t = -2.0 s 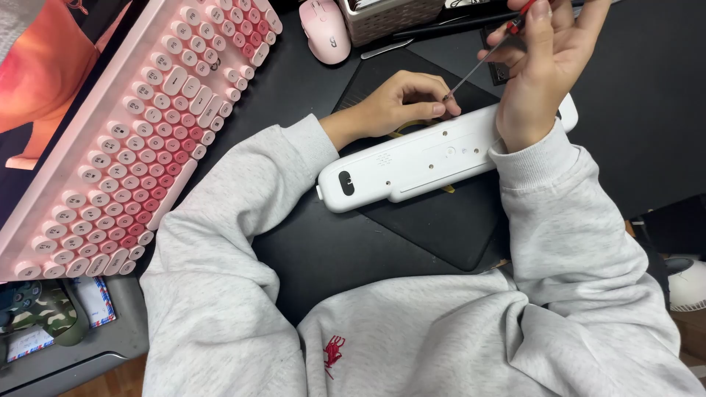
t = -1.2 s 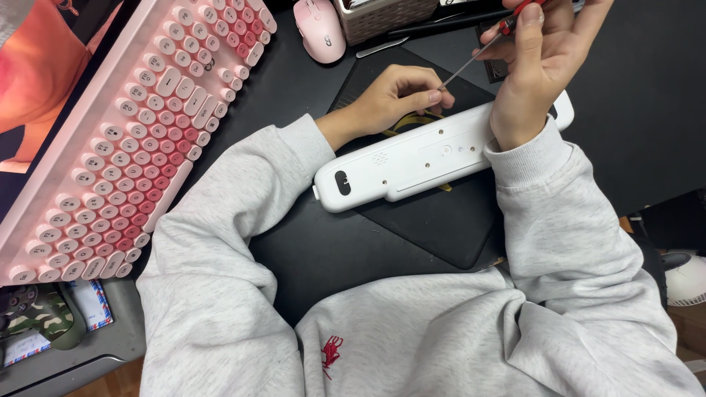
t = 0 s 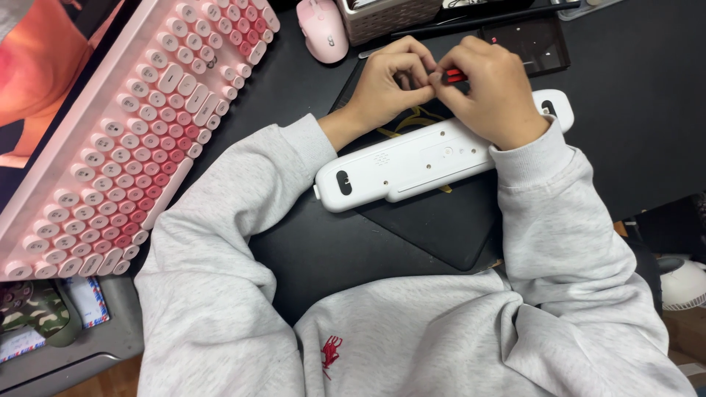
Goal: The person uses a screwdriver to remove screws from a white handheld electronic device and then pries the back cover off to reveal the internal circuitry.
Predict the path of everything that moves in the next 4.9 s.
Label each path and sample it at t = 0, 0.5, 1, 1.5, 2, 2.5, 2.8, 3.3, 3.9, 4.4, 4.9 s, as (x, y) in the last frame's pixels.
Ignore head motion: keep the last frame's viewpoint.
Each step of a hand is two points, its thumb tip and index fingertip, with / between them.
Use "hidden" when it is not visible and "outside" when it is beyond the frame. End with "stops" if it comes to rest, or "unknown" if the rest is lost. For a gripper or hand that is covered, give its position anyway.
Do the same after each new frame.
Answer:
red-handled screwdriver: (457, 75) (551, 20) (531, 48) (527, 53) (528, 52) (531, 42) (531, 40) (532, 41) stops
left hand: (439, 85)/(423, 92) (450, 119)/(439, 122) (449, 124)/(441, 125) (449, 124)/(442, 126) (449, 122)/(441, 125) (447, 127)/(442, 125) (444, 132)/(441, 125) (444, 131)/(446, 123) stops
right hand: (434, 75)/(442, 73) (526, 13)/(539, 29) (497, 58)/(513, 63) (496, 68)/(501, 65) (493, 66)/(508, 67) (500, 52)/(506, 51) (500, 51)/(509, 50) (502, 52)/(513, 45) (501, 53)/(513, 45) (503, 53)/(515, 44) (508, 54)/(522, 40)

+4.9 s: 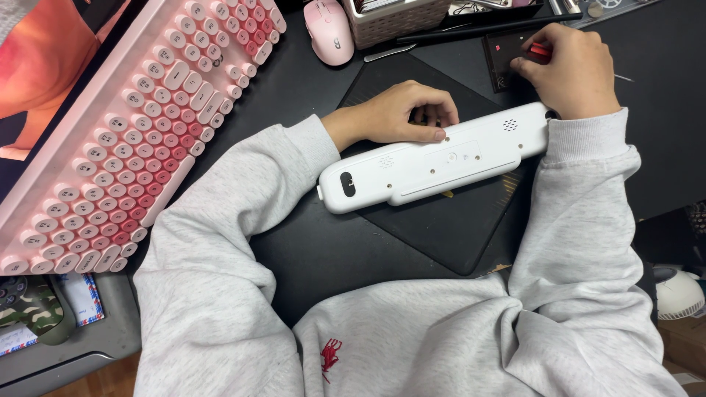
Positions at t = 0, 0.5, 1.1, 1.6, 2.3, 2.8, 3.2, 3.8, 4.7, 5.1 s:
red-handled screwdriver: (542, 51) (548, 38) (500, 64) (464, 138) (413, 147) (392, 157) (363, 152) (364, 162) (363, 169) (373, 145)
right hand: (513, 63)/(526, 49) (525, 47)/(538, 40) (501, 66)/(476, 54) (458, 156)/(482, 124) (407, 170)/(433, 124) (389, 179)/(408, 140) (344, 174)/(361, 133) (344, 176)/(353, 146) (354, 164)/(346, 152) (380, 154)/(366, 125)

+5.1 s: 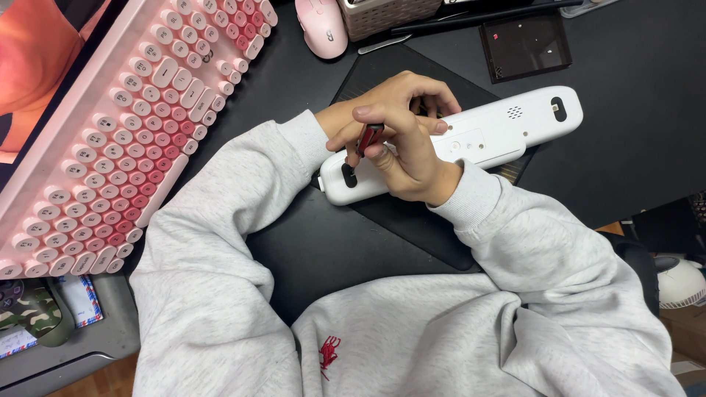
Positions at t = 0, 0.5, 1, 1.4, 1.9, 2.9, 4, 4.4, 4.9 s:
right hand: (373, 149)/(359, 119) (350, 161)/(364, 117) (350, 162)/(367, 102) (352, 154)/(362, 104) (366, 146)/(366, 97) (352, 160)/(366, 119) (366, 151)/(360, 111) (358, 165)/(361, 117) (346, 166)/(364, 112)

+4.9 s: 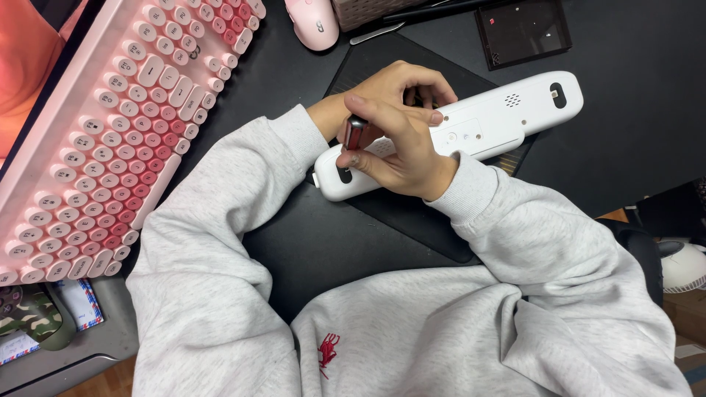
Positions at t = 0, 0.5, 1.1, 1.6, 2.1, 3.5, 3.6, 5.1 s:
right hand: (339, 160)/(353, 104) (345, 151)/(351, 103) (366, 142)/(353, 106) (346, 166)/(352, 115) (339, 161)/(352, 105) (366, 141)/(357, 98) (369, 139)/(358, 102) (350, 155)/(353, 112)

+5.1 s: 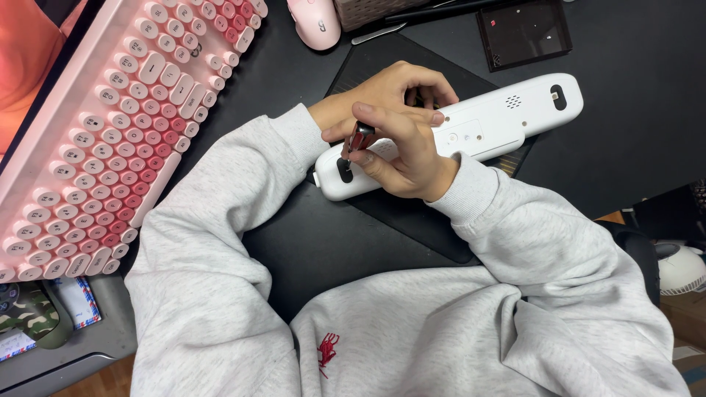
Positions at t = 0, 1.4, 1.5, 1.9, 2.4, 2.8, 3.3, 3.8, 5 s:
right hand: (353, 154)/(357, 111) (345, 155)/(358, 112) (346, 151)/(359, 108) (358, 147)/(358, 102) (355, 160)/(360, 108) (341, 162)/(361, 109) (352, 150)/(361, 105) (360, 147)/(360, 113) (365, 146)/(361, 115)

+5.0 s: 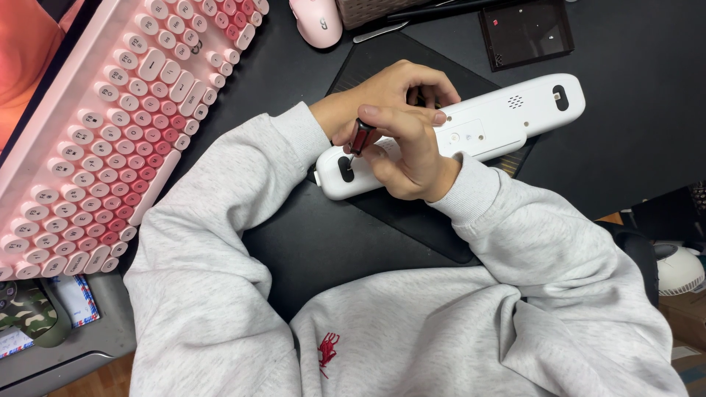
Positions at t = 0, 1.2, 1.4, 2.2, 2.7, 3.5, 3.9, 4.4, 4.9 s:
right hand: (367, 144)/(364, 114) (346, 151)/(364, 102) (347, 151)/(363, 98) (371, 148)/(368, 114) (345, 159)/(371, 112) (350, 147)/(367, 101) (359, 145)/(367, 101) (369, 146)/(370, 104) (346, 162)/(368, 119)

